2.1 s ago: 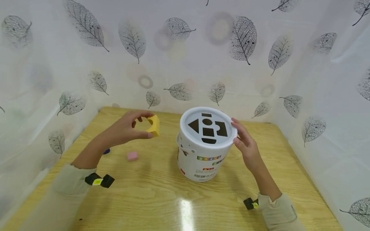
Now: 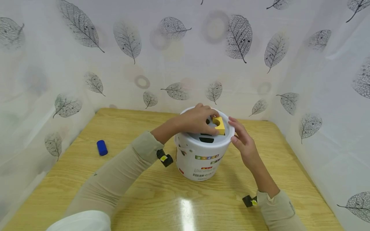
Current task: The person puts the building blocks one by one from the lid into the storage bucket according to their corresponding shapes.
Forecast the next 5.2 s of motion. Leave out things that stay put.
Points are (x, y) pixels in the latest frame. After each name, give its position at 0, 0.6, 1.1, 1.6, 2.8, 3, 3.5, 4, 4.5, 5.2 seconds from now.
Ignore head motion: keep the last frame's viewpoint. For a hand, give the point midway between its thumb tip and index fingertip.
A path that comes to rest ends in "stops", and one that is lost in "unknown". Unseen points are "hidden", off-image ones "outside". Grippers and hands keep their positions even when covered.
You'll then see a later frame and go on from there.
blue cylinder block: (102, 148) (102, 148) (102, 148) (102, 148) (102, 148) (102, 147) (102, 148) (102, 148) (101, 148) (116, 136)
left hand: (219, 125) (216, 126) (201, 121) (172, 119) (106, 141) (104, 144) (101, 141) (102, 142) (103, 140) (117, 130)

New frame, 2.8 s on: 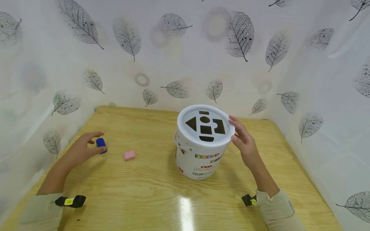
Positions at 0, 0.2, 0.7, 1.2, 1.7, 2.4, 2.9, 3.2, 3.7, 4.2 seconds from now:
blue cylinder block: (101, 145) (101, 145) (101, 146) (102, 146) (101, 146) (116, 135) (138, 124) (156, 115) (191, 109) (205, 114)
left hand: (105, 140) (103, 142) (100, 139) (101, 140) (103, 138) (117, 129) (139, 119) (156, 109) (192, 104) (206, 110)

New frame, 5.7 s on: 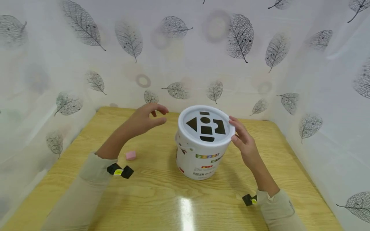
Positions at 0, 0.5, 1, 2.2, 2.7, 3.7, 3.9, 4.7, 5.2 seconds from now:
small pink block: (131, 155) (131, 155) (131, 155) (132, 154) (132, 152) (134, 151) (134, 152) (138, 144) (159, 125)
left hand: (167, 117) (146, 136) (134, 150) (133, 155) (133, 152) (134, 151) (135, 151) (139, 144) (160, 126)

